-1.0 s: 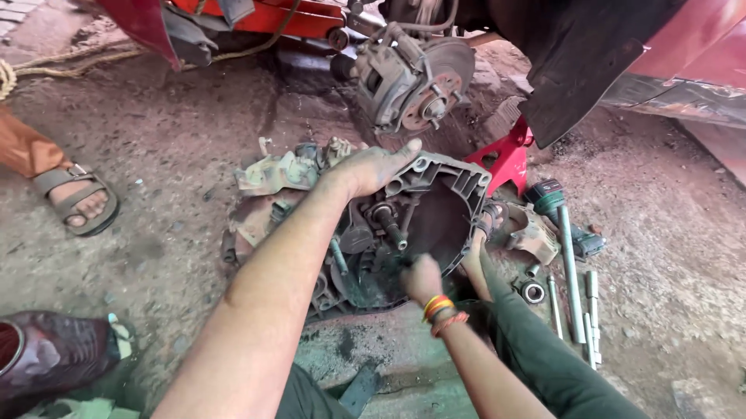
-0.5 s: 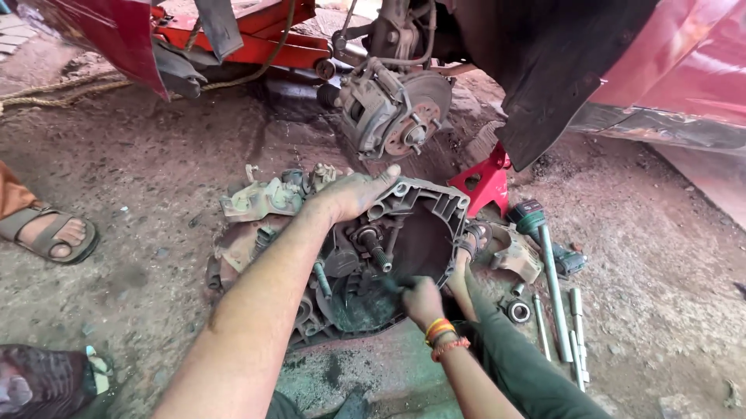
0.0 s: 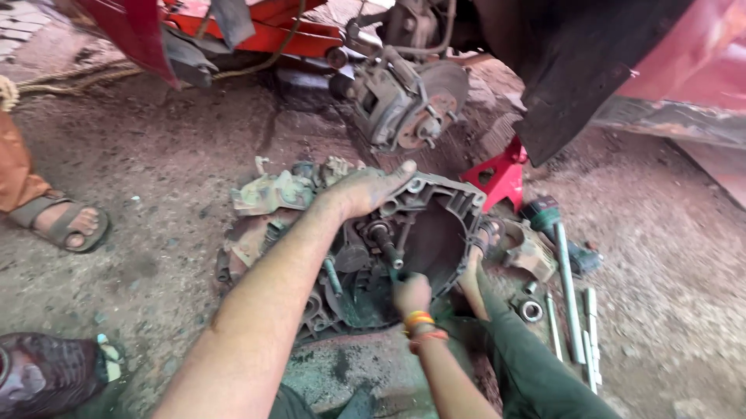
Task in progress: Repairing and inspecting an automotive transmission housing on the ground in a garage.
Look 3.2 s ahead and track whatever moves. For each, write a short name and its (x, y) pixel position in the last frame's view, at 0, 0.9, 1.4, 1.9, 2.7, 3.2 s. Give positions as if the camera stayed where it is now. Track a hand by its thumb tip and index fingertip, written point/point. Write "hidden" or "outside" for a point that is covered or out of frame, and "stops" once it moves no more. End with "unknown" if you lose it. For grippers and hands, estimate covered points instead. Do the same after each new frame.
small dark cleaning brush: (399, 277) (392, 277) (392, 271) (383, 280) (374, 279) (372, 281)
right hand: (399, 282)/(397, 276) (400, 284)/(401, 282) (396, 274)/(400, 272) (389, 287)/(390, 283) (368, 301)/(372, 291) (372, 302)/(374, 290)

